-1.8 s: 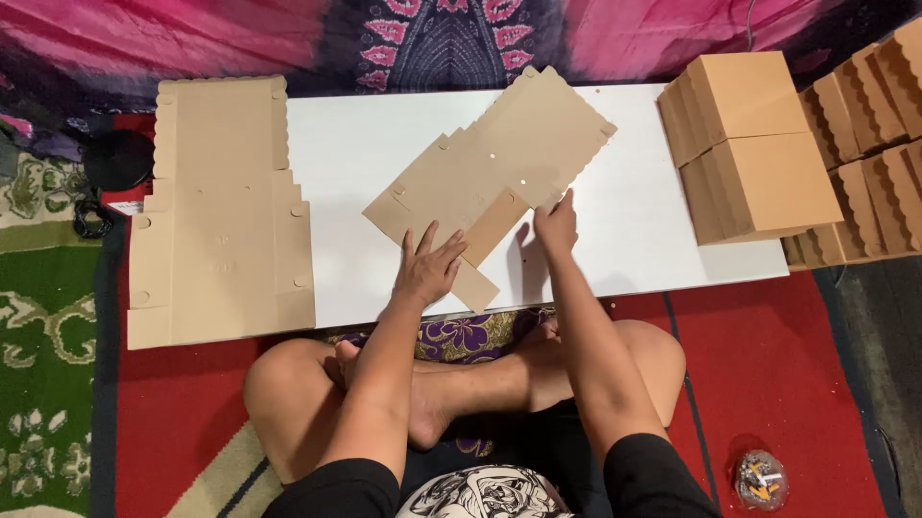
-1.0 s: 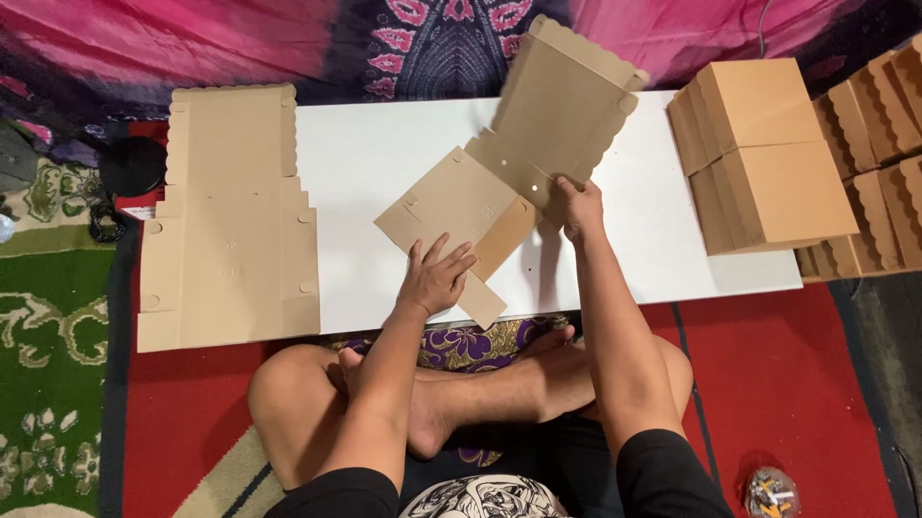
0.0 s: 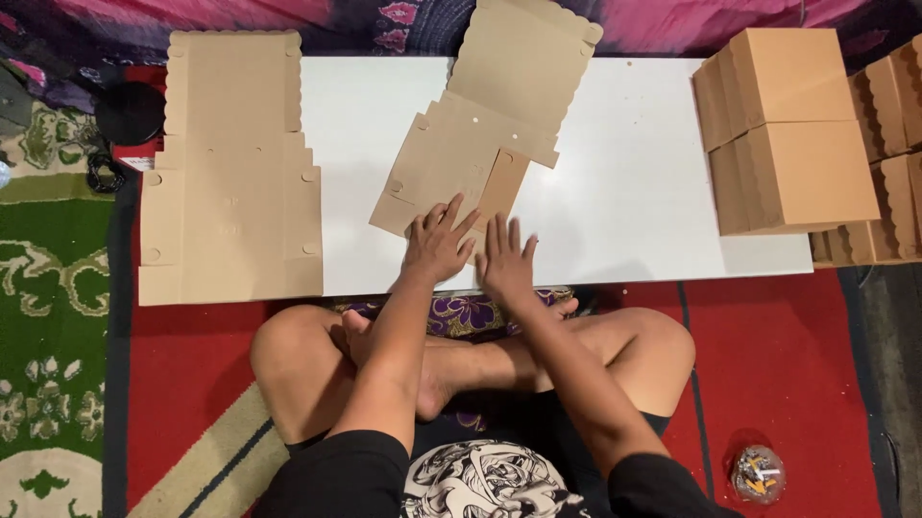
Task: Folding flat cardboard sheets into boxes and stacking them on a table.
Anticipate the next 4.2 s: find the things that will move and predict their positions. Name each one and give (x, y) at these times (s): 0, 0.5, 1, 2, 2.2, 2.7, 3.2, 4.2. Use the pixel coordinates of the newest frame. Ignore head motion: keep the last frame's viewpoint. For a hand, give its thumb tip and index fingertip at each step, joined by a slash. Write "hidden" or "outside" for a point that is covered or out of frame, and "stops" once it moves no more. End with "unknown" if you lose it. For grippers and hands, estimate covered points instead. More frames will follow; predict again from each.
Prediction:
right hand: (480, 250)/(490, 220) (509, 185)/(523, 159) (498, 232)/(508, 204) (506, 209)/(516, 182) (516, 189)/(527, 163) (487, 256)/(499, 227) (512, 190)/(525, 164) (494, 219)/(512, 192)

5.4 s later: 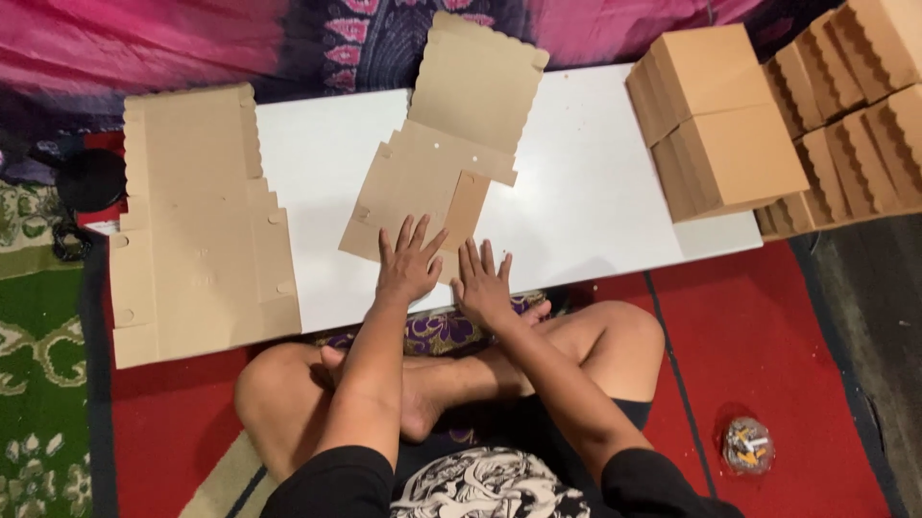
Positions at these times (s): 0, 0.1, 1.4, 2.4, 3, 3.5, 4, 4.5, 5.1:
right hand: (456, 279)/(463, 246) (457, 277)/(463, 245) (457, 249)/(463, 220) (463, 235)/(469, 209) (463, 254)/(469, 225) (477, 199)/(484, 175) (462, 263)/(467, 234) (477, 198)/(487, 173) (465, 233)/(469, 204)

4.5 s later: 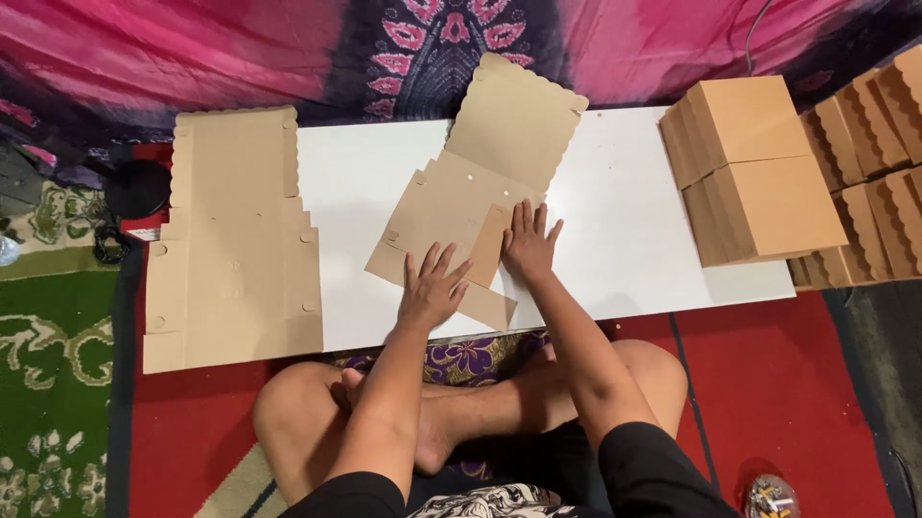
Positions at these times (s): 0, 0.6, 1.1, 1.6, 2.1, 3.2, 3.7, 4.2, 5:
right hand: (508, 229)/(519, 206) (493, 264)/(499, 235) (492, 277)/(500, 247) (506, 238)/(514, 212) (483, 295)/(495, 264) (493, 279)/(499, 250) (496, 265)/(507, 236) (503, 244)/(512, 218) (502, 258)/(509, 231)

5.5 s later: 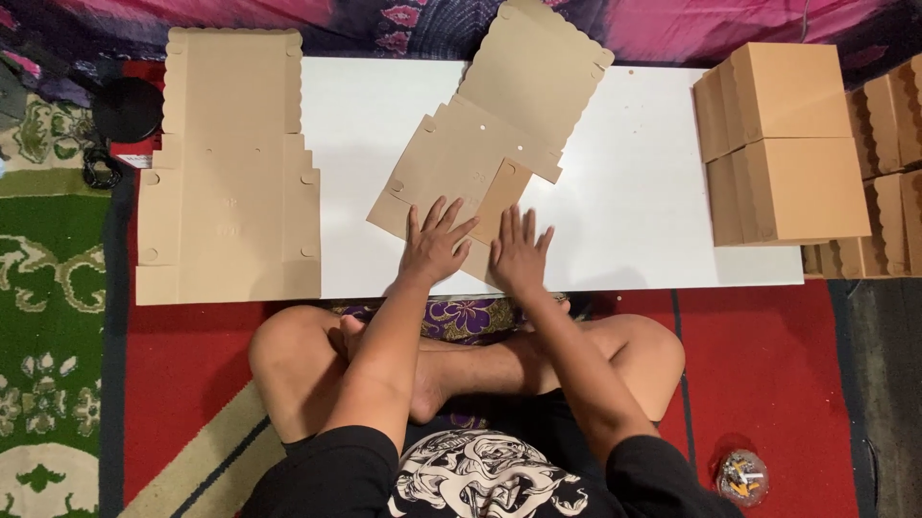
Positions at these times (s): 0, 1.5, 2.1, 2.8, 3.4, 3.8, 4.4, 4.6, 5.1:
right hand: (496, 240)/(507, 211) (518, 187)/(531, 161) (500, 229)/(509, 200) (481, 261)/(492, 231) (504, 217)/(518, 190) (498, 233)/(507, 206) (487, 249)/(496, 220) (491, 240)/(498, 211) (501, 226)/(513, 198)

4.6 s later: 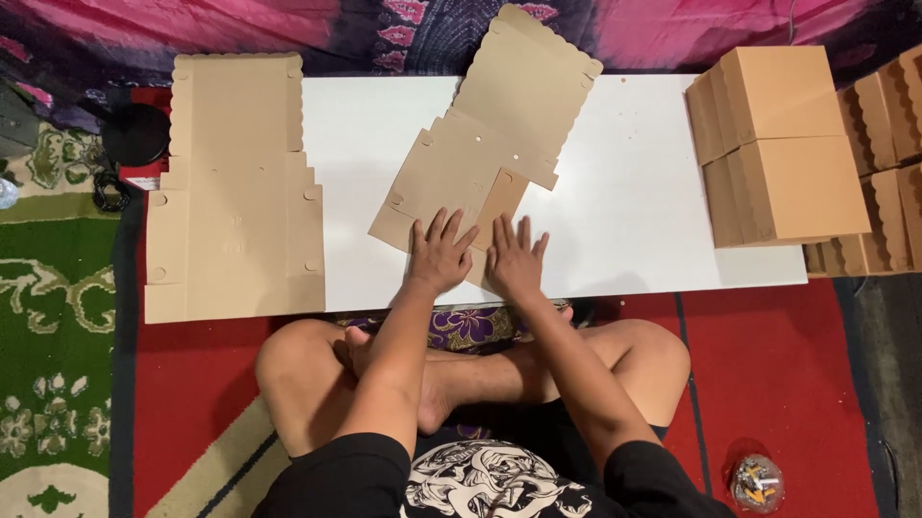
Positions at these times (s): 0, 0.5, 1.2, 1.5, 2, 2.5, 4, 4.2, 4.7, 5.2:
flat die-cut cardboard box sheet: (490, 152) (496, 155) (494, 155) (494, 155) (493, 153) (492, 157) (536, 216) (524, 225) (501, 258) (511, 253)
left hand: (466, 252)/(476, 229) (469, 253)/(478, 231) (467, 253)/(477, 230) (469, 255)/(478, 231) (467, 252)/(479, 228) (485, 241)/(474, 218) (482, 237)/(475, 237) (473, 250)/(469, 229) (450, 261)/(453, 239) (467, 264)/(467, 238)
right hand: (491, 248)/(497, 219) (500, 233)/(512, 206) (518, 203)/(530, 179) (491, 267)/(499, 238) (531, 182)/(544, 158) (537, 288)/(528, 275) (542, 268)/(540, 278) (509, 313)/(528, 317) (572, 276)/(564, 259) (484, 244)/(479, 216)

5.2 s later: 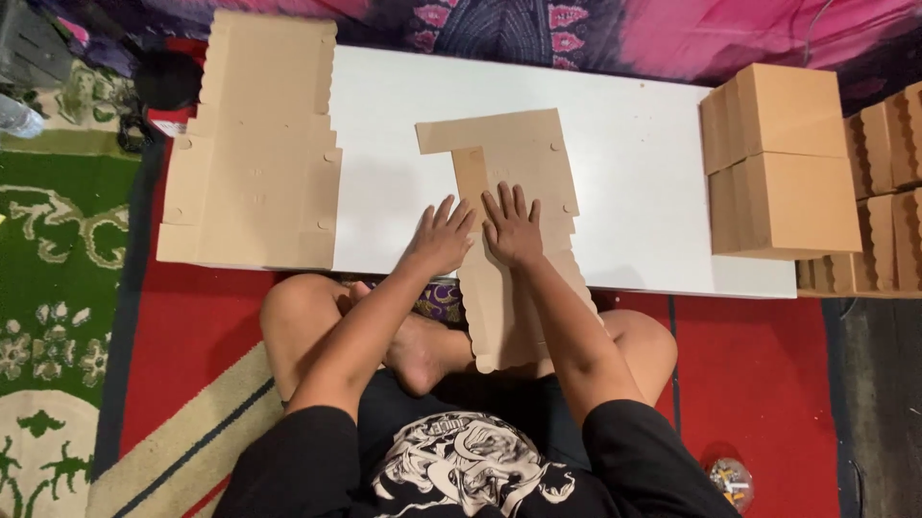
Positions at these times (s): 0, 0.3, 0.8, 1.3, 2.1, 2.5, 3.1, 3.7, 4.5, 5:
left hand: (469, 238)/(472, 213) (473, 195)/(475, 170) (464, 223)/(466, 196) (465, 197)/(467, 169) (465, 188)/(466, 161) (461, 228)/(464, 201) (465, 207)/(465, 177) (467, 189)/(470, 160) (467, 183)/(472, 158) (463, 231)/(469, 203)

